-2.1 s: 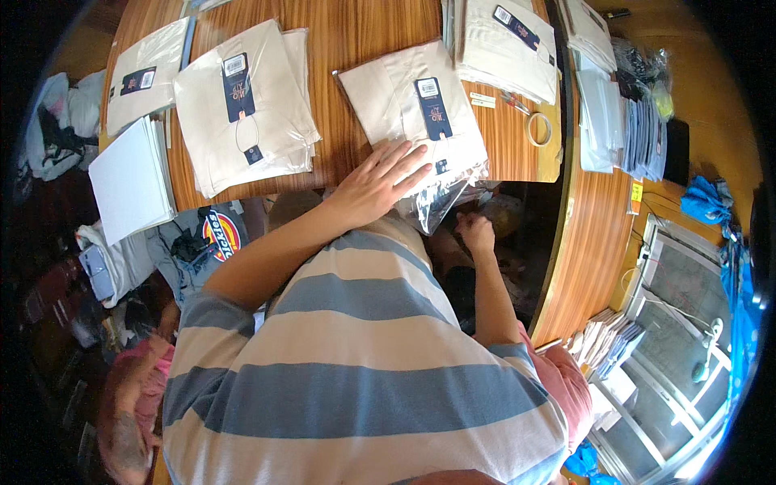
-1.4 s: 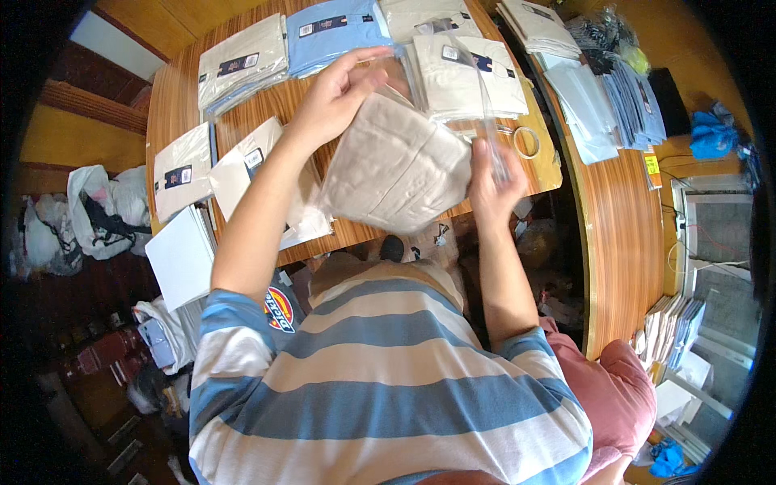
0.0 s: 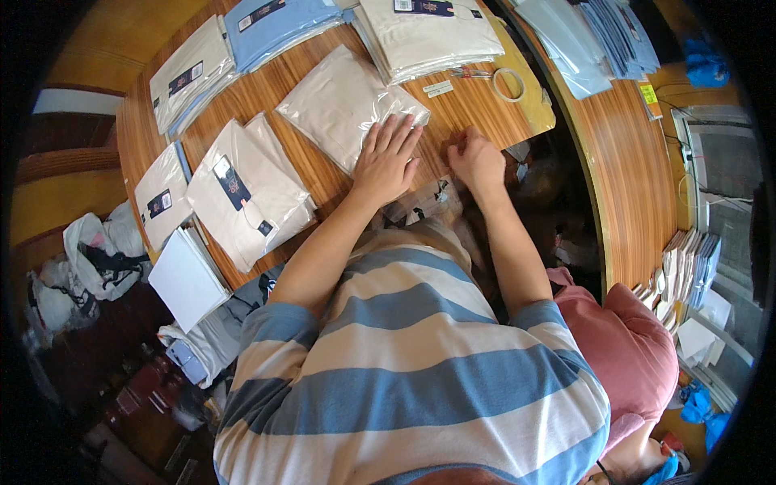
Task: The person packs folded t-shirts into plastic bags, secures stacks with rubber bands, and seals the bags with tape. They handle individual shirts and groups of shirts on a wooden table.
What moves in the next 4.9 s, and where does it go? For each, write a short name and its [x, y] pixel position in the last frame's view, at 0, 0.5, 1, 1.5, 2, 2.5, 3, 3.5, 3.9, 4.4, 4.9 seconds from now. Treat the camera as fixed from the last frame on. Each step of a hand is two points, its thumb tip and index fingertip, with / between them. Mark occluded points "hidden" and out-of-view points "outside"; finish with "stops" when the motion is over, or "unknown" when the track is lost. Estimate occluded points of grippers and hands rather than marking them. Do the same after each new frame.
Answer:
cream t-shirt in clear plastic bag: [352, 109] [351, 112] [352, 127] [359, 128] [359, 133] [356, 139] [356, 138] [357, 138] [354, 138] stops
left hand: [417, 158]/[419, 126] [390, 222]/[390, 181] [363, 225]/[362, 213] [338, 170]/[349, 176] [332, 161]/[344, 172] [345, 183]/[328, 173] [350, 191]/[342, 191] [345, 184]/[348, 186] [339, 185]/[343, 185] [349, 191]/[345, 187] [390, 178]/[386, 143]
right hand: [451, 148]/[467, 143] [469, 167]/[448, 139] [441, 172]/[435, 168] [430, 122]/[429, 132] [419, 107]/[426, 118] [408, 108]/[417, 115] [416, 107]/[420, 120] [419, 115]/[422, 131] [415, 113]/[419, 126] [406, 113]/[419, 121] [405, 114]/[419, 122]

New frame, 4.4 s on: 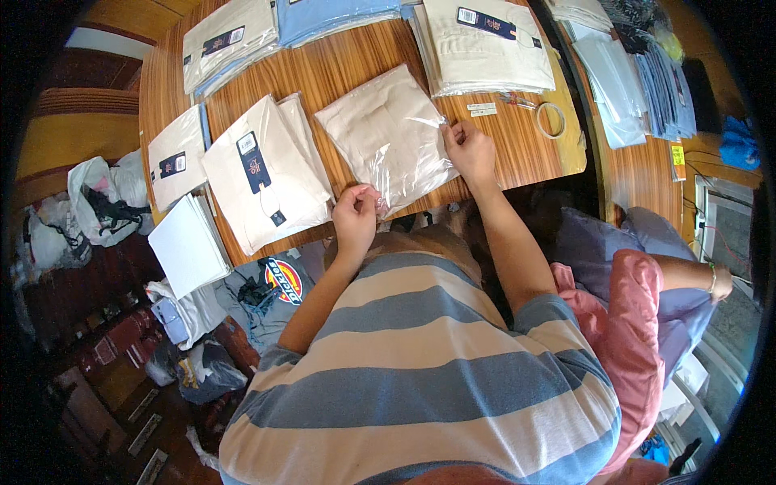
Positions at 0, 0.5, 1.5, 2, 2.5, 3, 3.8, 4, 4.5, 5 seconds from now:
cream t-shirt in clear plastic bag: [388, 137] [387, 134] [404, 172] [417, 172] [433, 173] [430, 174] [431, 162] [441, 166] [451, 170] [258, 174]
left hand: [370, 192]/[367, 186] [416, 189]/[419, 153] [399, 201]/[386, 166] [428, 170]/[410, 131] [440, 173]/[434, 133] [438, 177]/[437, 136] [445, 166]/[439, 126] [427, 161]/[414, 125] [402, 212]/[372, 162] [198, 197]/[218, 177]
right hand: [444, 126]/[454, 137] [443, 126]/[454, 137] [434, 208]/[438, 181] [446, 202]/[452, 183] [431, 171]/[449, 135] [428, 170]/[447, 131] [441, 158]/[454, 127] [472, 165]/[494, 142] [493, 189]/[495, 182] [287, 223]/[273, 213]

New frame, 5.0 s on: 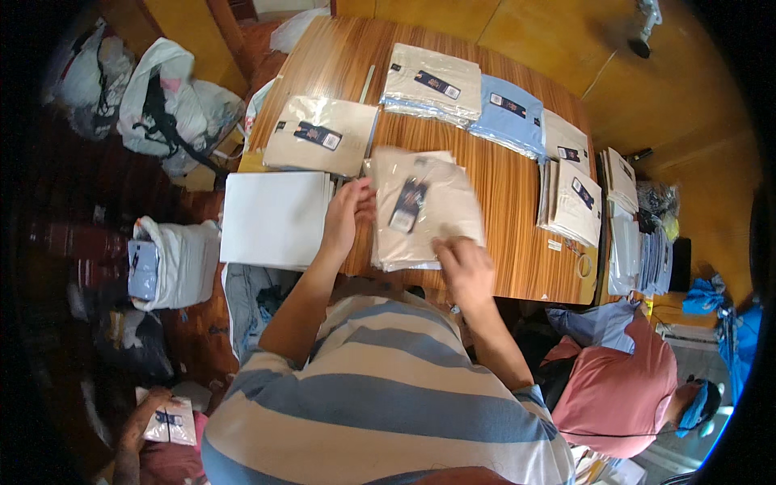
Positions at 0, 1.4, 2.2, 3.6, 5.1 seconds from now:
cream t-shirt in clear plastic bag: [427, 209] [465, 266] [458, 270] [450, 222] [450, 222]
stack of bagged cream t-shirts: [421, 213] [457, 241] [453, 247] [447, 220] [447, 220]
blue fabric tie strip: hidden hidden hidden [287, 323] [430, 303]
left hand: [357, 187]/[371, 183] [417, 287]/[414, 234] [408, 279]/[412, 259] [297, 327]/[296, 323] [393, 334]/[386, 322]
right hand: [449, 260]/[445, 247] [463, 290]/[478, 248] [453, 284]/[462, 255] [514, 203]/[515, 199] [499, 276]/[493, 277]

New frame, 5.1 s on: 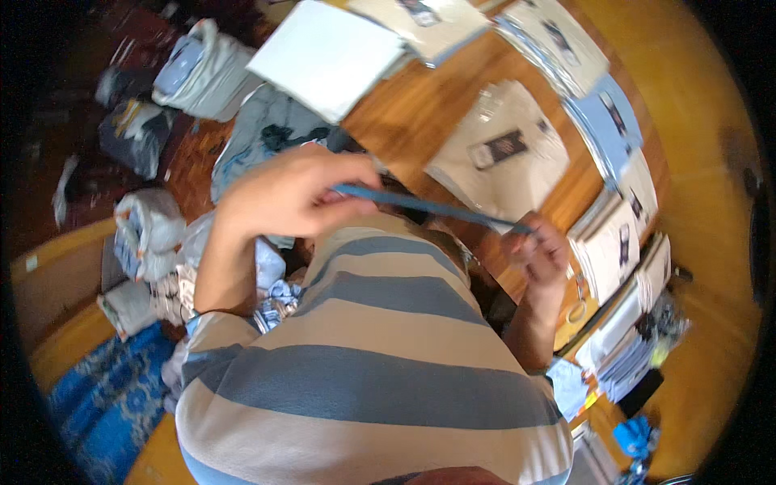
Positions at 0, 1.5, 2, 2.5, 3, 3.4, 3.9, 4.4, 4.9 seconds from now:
cream t-shirt in clear plastic bag: [502, 155] [488, 200] [491, 215] [509, 169] stops
stack of bagged cream t-shirts: [500, 153] [507, 184] [508, 193] [511, 166] stops
blue fabric tie strip: [430, 207] hidden hidden hidden [427, 120] [458, 106] [485, 144] [508, 181] [508, 183]
left hand: [368, 210]/[370, 191] [430, 196]/[471, 168] [427, 198]/[453, 177] [494, 127]/[473, 133] [403, 114]/[390, 117] [455, 77]/[449, 92] [507, 188]/[517, 197] [515, 187]/[505, 191] [509, 186]/[499, 185]
right hand: [518, 240]/[510, 237] [567, 249]/[569, 209] [546, 265]/[528, 223] [523, 179]/[521, 201] [527, 213]/[510, 215] [519, 225]/[519, 231] [524, 190]/[524, 193] [497, 189]/[510, 204] [510, 196]/[511, 196]

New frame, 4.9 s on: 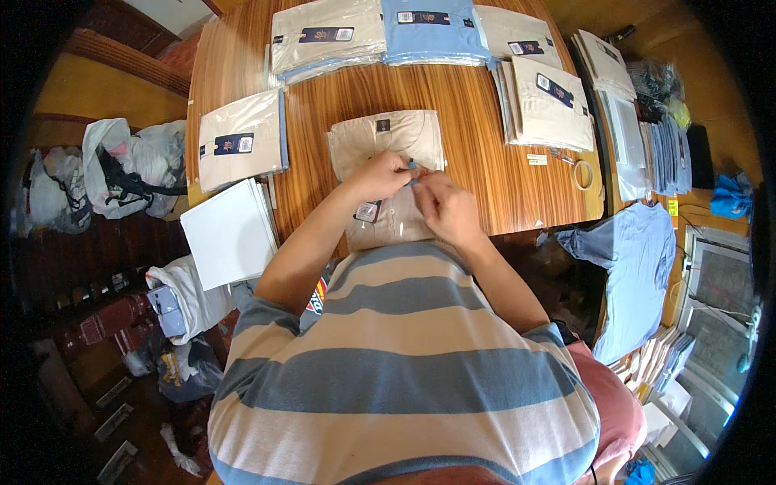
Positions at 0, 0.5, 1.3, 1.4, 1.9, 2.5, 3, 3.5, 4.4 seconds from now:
stack of bagged cream t-shirts: [388, 181] [388, 181] [403, 165] [405, 169] [408, 166] [413, 163] [426, 162] [419, 163] [414, 164]
blue fabric tie strip: [412, 177] [421, 176] [414, 153] [409, 154] [415, 151] [416, 150] [426, 157] [422, 158] [410, 160]
left hand: [418, 175]/[413, 179] [414, 181]/[413, 174] [410, 148]/[400, 154] [404, 148]/[397, 158] [410, 145]/[404, 157] [416, 144]/[408, 158] [384, 154]/[383, 157] [364, 130]/[370, 147] [404, 164]/[404, 142]
right hand: [419, 190]/[422, 186] [429, 165]/[430, 163] [426, 240]/[446, 197] [439, 256]/[450, 220] [433, 100]/[421, 75] [415, 164]/[438, 153] [479, 173]/[493, 179] [454, 145]/[463, 161] [414, 163]/[415, 156]

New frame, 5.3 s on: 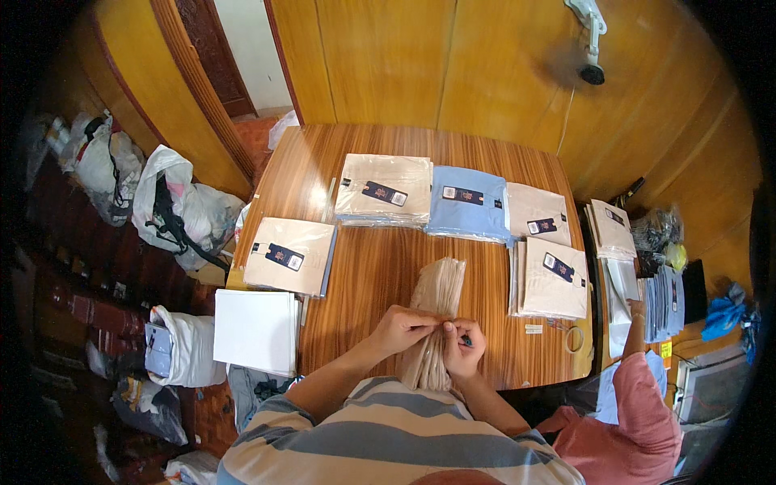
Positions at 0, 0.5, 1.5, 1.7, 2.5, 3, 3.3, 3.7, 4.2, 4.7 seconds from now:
stack of bagged cream t-shirts: [433, 324] [442, 324] [435, 333] [437, 337] [440, 329] [441, 327] [444, 338] [447, 329] [451, 331] [455, 337]
blue fabric tie strip: [450, 329] [458, 324] [432, 306] [431, 311] [435, 323] [443, 323] [457, 338] [457, 325] [459, 328] [473, 336]
left hand: [434, 327]/[441, 317] [444, 325]/[452, 317] [430, 305]/[434, 302] [437, 321]/[442, 318] [432, 320]/[444, 320] [433, 322]/[442, 311] [452, 336]/[450, 333] [460, 316]/[455, 318] [452, 315]/[455, 298] [394, 350]/[412, 354]
right hand: [447, 324]/[450, 326] [450, 329]/[462, 321] [447, 319]/[457, 316] [446, 326]/[455, 320] [437, 316]/[434, 309] [445, 326]/[448, 318] [464, 335]/[469, 329] [458, 344]/[467, 316] [473, 351]/[478, 330] [501, 290]/[504, 274]

